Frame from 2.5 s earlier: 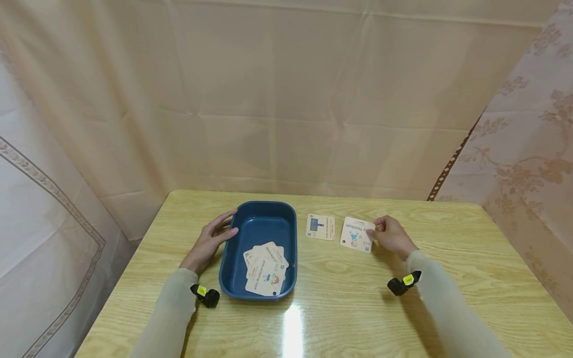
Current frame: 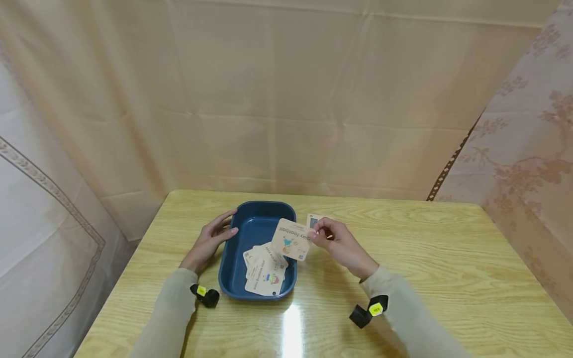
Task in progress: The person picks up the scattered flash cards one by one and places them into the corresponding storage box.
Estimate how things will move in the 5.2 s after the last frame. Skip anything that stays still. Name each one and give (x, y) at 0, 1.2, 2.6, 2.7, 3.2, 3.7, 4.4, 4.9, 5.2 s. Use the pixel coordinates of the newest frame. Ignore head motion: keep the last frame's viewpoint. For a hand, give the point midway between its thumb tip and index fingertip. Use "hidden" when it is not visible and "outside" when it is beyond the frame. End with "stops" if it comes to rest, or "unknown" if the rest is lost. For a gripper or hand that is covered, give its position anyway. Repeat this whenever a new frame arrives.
play football flash card: (292, 240) (281, 246) (266, 272) stops
right hand: (312, 236) (301, 243) (313, 240) (316, 238) (326, 230) stops

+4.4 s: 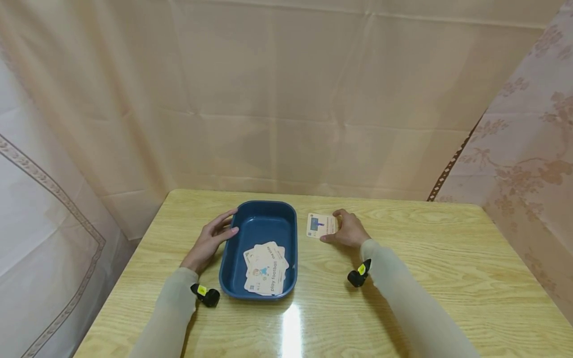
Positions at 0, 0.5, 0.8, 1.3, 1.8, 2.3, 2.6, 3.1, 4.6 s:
flash card with blackboard picture: (321, 226) (322, 226) (323, 227) (323, 230) (327, 232) (329, 235) (326, 230) (309, 226) (264, 267)
right hand: (328, 226) (328, 227) (330, 229) (333, 228) (342, 228) (346, 233) (344, 230) (330, 228) (312, 237)

